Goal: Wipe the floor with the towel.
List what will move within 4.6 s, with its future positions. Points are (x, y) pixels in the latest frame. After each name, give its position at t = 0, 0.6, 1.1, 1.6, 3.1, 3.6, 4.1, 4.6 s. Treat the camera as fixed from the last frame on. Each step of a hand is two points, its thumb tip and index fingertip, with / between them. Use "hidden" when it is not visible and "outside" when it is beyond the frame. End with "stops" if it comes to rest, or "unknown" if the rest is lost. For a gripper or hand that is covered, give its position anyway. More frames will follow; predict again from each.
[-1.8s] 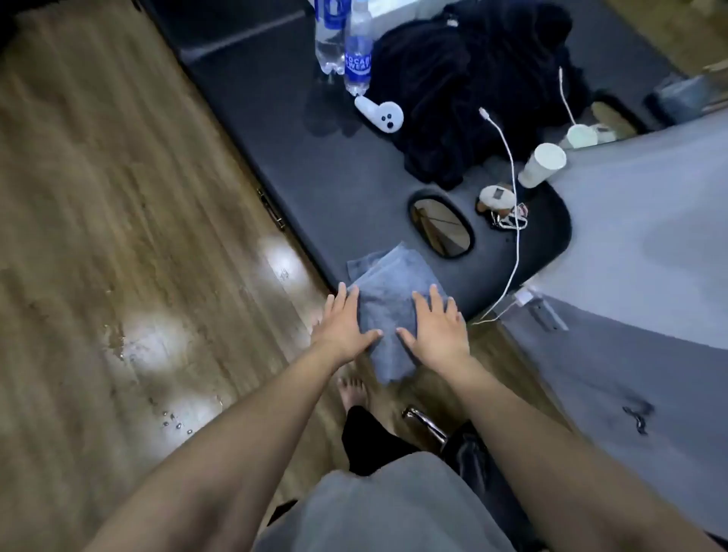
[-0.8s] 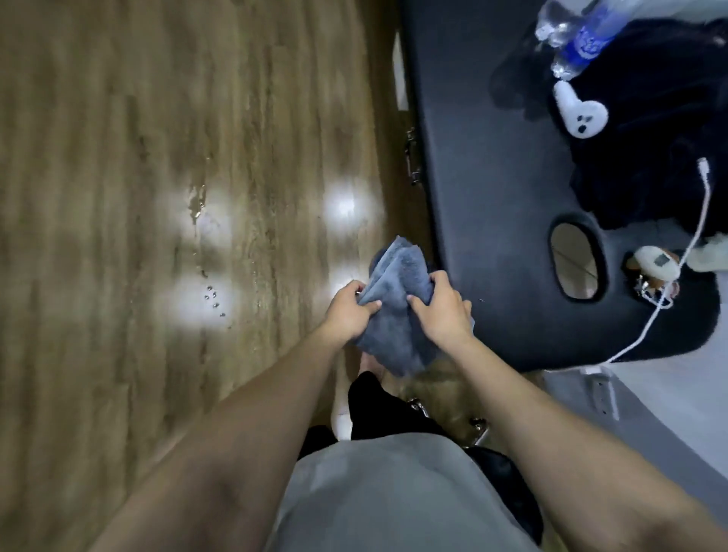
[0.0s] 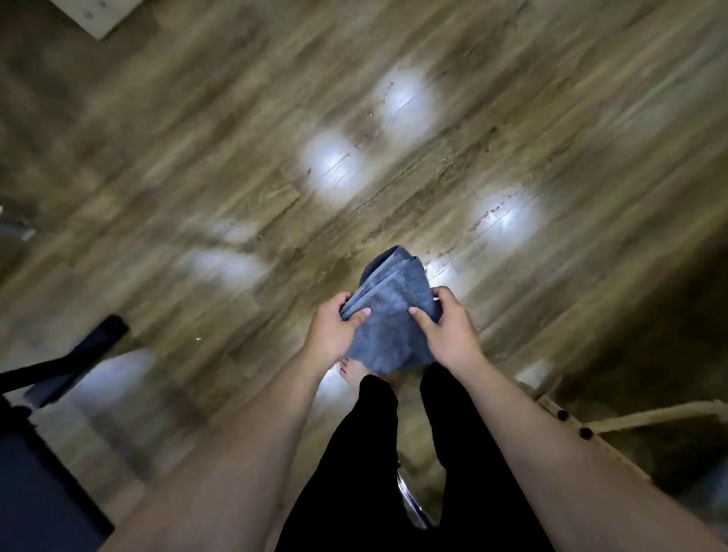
blue-grey folded towel: (391, 310) (379, 316) (349, 302) (348, 295) (338, 285) (304, 246) (316, 292) (308, 233)
left hand: (367, 313)/(362, 313) (362, 319)/(359, 318) (335, 300)/(332, 301) (321, 294)/(301, 282) (282, 306)/(251, 300) (279, 302)/(250, 301) (270, 304)/(252, 299) (273, 303)/(252, 300)
right hand: (410, 311)/(422, 302) (391, 308)/(398, 302) (356, 290)/(361, 286) (331, 305)/(335, 274) (338, 300)/(322, 285) (288, 255)/(284, 238) (321, 307)/(303, 291) (295, 240)/(290, 225)

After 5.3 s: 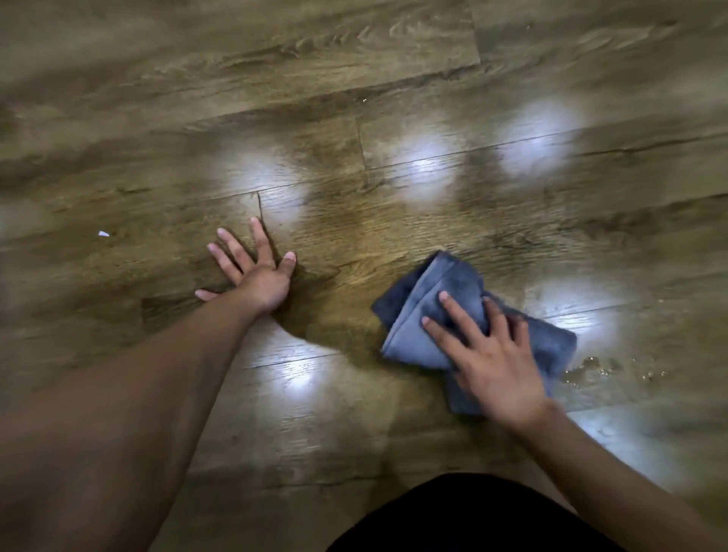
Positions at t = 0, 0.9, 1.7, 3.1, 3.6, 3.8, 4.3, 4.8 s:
blue-grey folded towel: (472, 333) (444, 358) (475, 394) outside (508, 386) (558, 391) (727, 417) (572, 392)
left hand: (294, 251)/(262, 222) (363, 258)/(334, 221) (481, 282)/(477, 219) (528, 282)/(519, 223) stops
right hand: (457, 358)/(437, 308) (441, 383)/(404, 355) (437, 424)/(444, 378) outside (466, 388)/(488, 358) (542, 402)/(562, 359) (674, 403)/(714, 371) (559, 400)/(566, 357)

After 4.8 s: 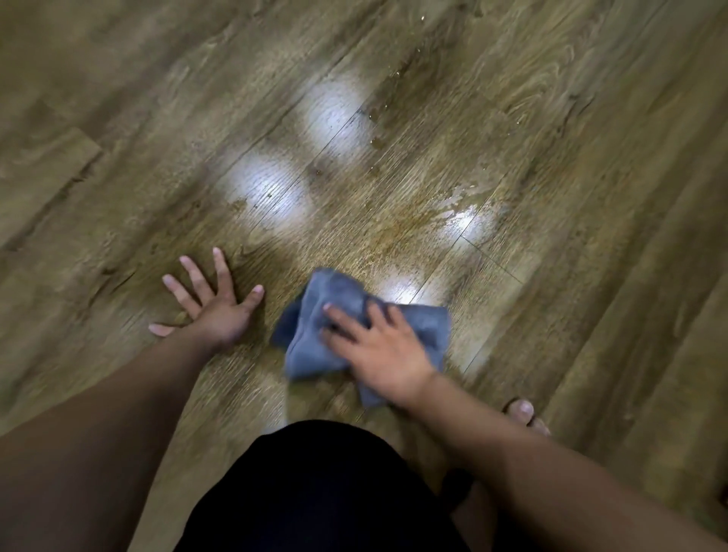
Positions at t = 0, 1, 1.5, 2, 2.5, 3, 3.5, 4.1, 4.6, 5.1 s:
blue-grey folded towel: (362, 337) (336, 363) (415, 226) (362, 302) (376, 267) (327, 316) (341, 284) (278, 165) (276, 291) (244, 189)
left hand: (269, 288)/(227, 251) (269, 289)/(225, 249) (269, 286)/(226, 252) (267, 287)/(225, 252) (265, 287)/(222, 253) (263, 286)/(223, 253) (221, 307)/(159, 256) (208, 277)/(163, 253) (190, 286)/(161, 256) (190, 287)/(155, 257)
right hand: (361, 350)/(337, 317) (333, 373)/(310, 357) (392, 246)/(388, 212) (370, 318)/(340, 289) (357, 299)/(342, 266) (330, 331)/(312, 334) (349, 325)/(309, 311) (266, 198)/(242, 170) (270, 295)/(238, 298) (237, 225)/(209, 200)

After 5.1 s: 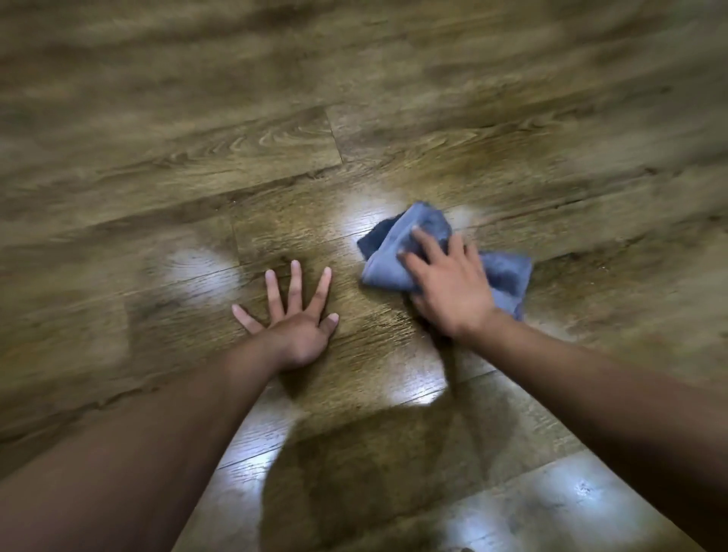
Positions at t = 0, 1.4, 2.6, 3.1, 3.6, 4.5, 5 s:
blue-grey folded towel: (441, 264) (357, 353) (358, 373) (454, 214) (361, 393) (366, 281) (381, 277)
left hand: (338, 313)/(328, 270) (269, 274)/(234, 248) (268, 273)/(230, 246) (269, 271)/(232, 245) (268, 273)/(230, 246) (269, 271)/(230, 244) (259, 269)/(228, 249)
right hand: (413, 288)/(404, 254) (340, 387)/(320, 366) (347, 390)/(320, 382) (424, 225)/(423, 194) (348, 421)/(326, 412) (344, 329)/(324, 294) (366, 294)/(345, 258)

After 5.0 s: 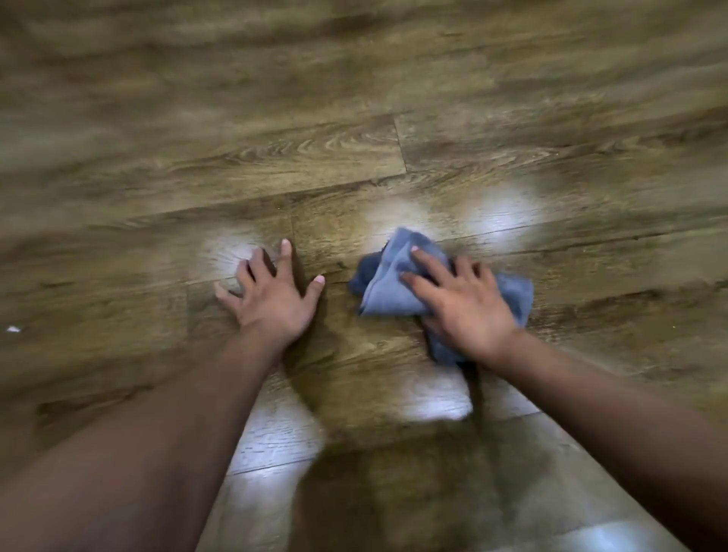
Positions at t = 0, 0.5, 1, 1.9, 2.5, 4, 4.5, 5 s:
blue-grey folded towel: (440, 294) (378, 280) (339, 144) (292, 302) (278, 122) (397, 144) (357, 207) (375, 107)
left hand: (316, 272)/(286, 248) (223, 216)/(202, 208) (223, 222)/(205, 208) (172, 196)/(166, 180) (174, 194)/(170, 177) (316, 142)/(288, 112) (313, 118)/(291, 114) (313, 114)/(291, 114)
right hand: (422, 310)/(405, 271) (354, 309)/(336, 287) (326, 165)/(315, 136) (279, 326)/(255, 298) (257, 137)/(259, 106) (369, 161)/(381, 126) (335, 219)/(338, 181) (353, 118)/(361, 90)

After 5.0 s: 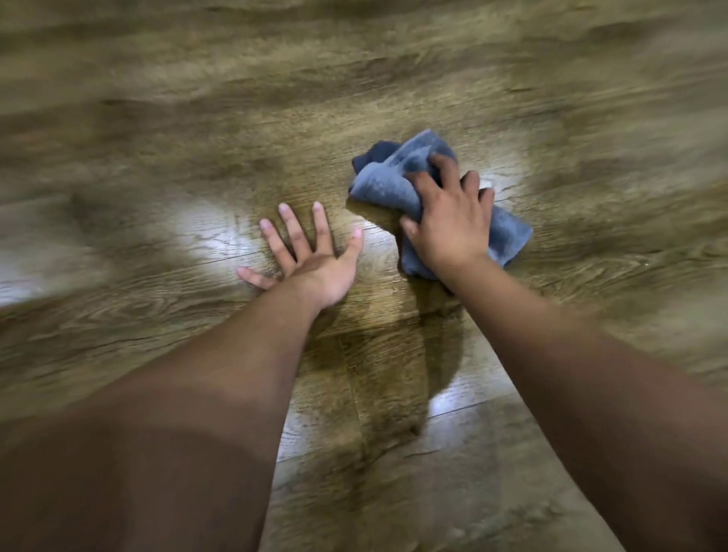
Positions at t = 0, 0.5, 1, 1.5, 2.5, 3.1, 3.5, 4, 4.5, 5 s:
blue-grey folded towel: (436, 206) (453, 376) (538, 254) (579, 161) (551, 237) (685, 298) (658, 165) (643, 263) (615, 321) (539, 140)
left hand: (364, 230)/(324, 210) (377, 247)/(319, 205) (372, 251)/(315, 210) (465, 174)/(449, 148) (468, 176)/(450, 154) (583, 222)/(549, 147) (587, 228)/(556, 151) (577, 230)/(559, 149) (450, 212)/(433, 189) (381, 203)/(361, 179)
right hand: (406, 219)/(416, 181) (427, 403)/(424, 352) (509, 265)/(522, 223) (555, 152)/(576, 123) (510, 259)/(530, 221) (650, 295)/(676, 267) (610, 162)/(644, 139) (597, 273)/(637, 234) (566, 327)/(602, 282) (495, 146)/(521, 111)

